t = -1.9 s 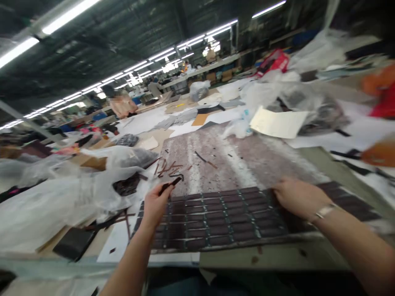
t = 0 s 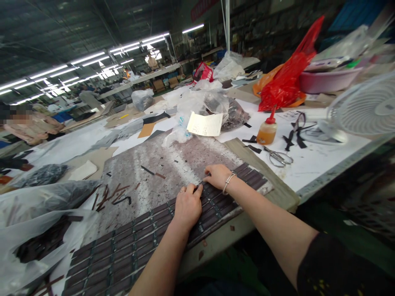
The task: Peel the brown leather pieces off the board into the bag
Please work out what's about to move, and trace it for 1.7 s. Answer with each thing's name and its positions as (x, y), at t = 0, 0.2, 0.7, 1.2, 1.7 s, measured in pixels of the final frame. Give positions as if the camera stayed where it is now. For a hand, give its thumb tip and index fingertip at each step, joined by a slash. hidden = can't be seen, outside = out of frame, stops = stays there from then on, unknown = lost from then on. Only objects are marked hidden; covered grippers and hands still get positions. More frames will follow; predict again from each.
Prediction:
brown leather strip: hidden hidden hidden (191, 185) (213, 172)
left hand: (198, 195)/(202, 186) (198, 195)/(202, 186) (198, 195)/(203, 186) (197, 186)/(198, 182) (210, 178)/(209, 172)
right hand: (206, 178)/(206, 175) (209, 177)/(210, 176) (210, 181)/(209, 184) (211, 175)/(204, 173) (218, 165)/(215, 168)

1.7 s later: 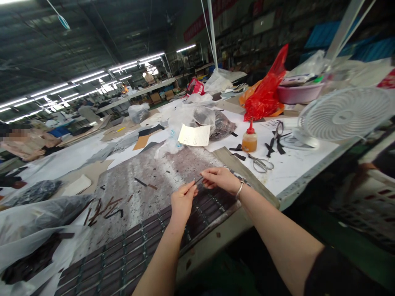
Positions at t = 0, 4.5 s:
left hand: (196, 187)/(196, 182) (81, 225)/(87, 214)

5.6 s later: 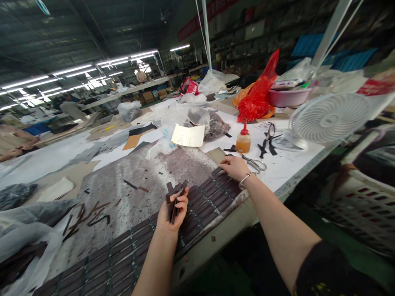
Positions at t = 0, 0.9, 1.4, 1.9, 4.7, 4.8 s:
bunch of brown leather strips: (175, 198) (152, 237) (129, 237) outside outside outside
brown leather strip: (217, 170) (212, 178) hidden hidden hidden hidden
left hand: (179, 195)/(182, 187) (160, 224)/(169, 214) (130, 233)/(144, 220) outside outside outside

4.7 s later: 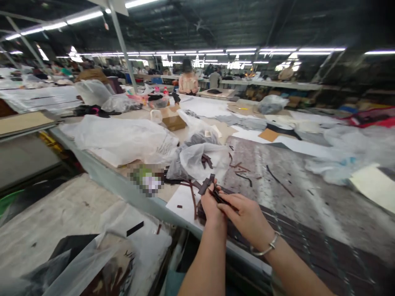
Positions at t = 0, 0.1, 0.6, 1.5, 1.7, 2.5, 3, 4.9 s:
bunch of brown leather strips: (211, 189) (217, 187) (263, 197) (280, 202) (280, 202) (286, 204) (286, 209) hidden
brown leather strip: (222, 200) (227, 196) (320, 202) outside outside outside (381, 257) hidden
left hand: (214, 184)/(214, 182) (222, 184)/(223, 181) (267, 195)/(267, 188) (288, 203)/(287, 195) (288, 204)/(289, 196) (293, 206)/(293, 200) (295, 208)/(294, 203) unknown
right hand: (222, 205)/(217, 194) (235, 203)/(228, 196) (342, 214)/(325, 209) outside outside outside outside/(394, 264) unknown

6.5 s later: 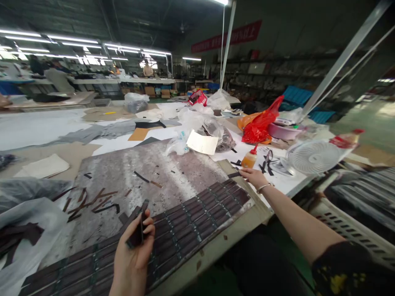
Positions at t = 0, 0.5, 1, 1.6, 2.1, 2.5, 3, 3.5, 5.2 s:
bunch of brown leather strips: (135, 226) (139, 224) (140, 223) (136, 225) (112, 239) (78, 265) (67, 270) (76, 265) outside
brown leather strip: (235, 175) (228, 175) (227, 176) (214, 184) (201, 199) hidden hidden hidden hidden
clear plastic bag of leather strips: (25, 238) (25, 238) (25, 238) (25, 238) (25, 238) (25, 238) (25, 238) (25, 238) outside
left hand: (143, 220)/(143, 212) (146, 219)/(148, 211) (147, 219)/(148, 211) (146, 218)/(145, 212) (121, 228)/(121, 229) (76, 251)/(86, 247) (64, 256)/(80, 253) (63, 255)/(83, 247) outside
right hand: (239, 172)/(238, 172) (229, 174)/(229, 175) (227, 175)/(227, 175) (228, 185)/(220, 183) unknown

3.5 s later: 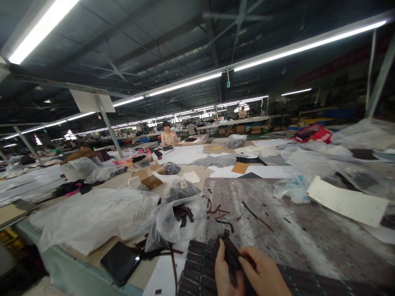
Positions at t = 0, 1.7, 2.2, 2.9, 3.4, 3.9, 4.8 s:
bunch of brown leather strips: (228, 253) (172, 254) (171, 255) (173, 257) (178, 254) (188, 250) (185, 247)
brown leather strip: hidden (175, 196) (198, 223) (197, 238) stops
brown leather strip: hidden hidden hidden hidden hidden (194, 234) (214, 240)
clear plastic bag of leather strips: (178, 220) (168, 216) (172, 213) stops
left hand: (223, 240)/(230, 243) (168, 245)/(171, 240) (167, 245)/(170, 241) (169, 244)/(172, 242) (176, 241)/(178, 240) (190, 237)/(193, 237) (189, 235)/(189, 234)
right hand: (243, 258)/(240, 263) (175, 199)/(175, 203) (199, 225)/(201, 228) (200, 239)/(201, 239) (200, 238)/(200, 241) (196, 226)/(195, 227) (217, 237)/(218, 239)

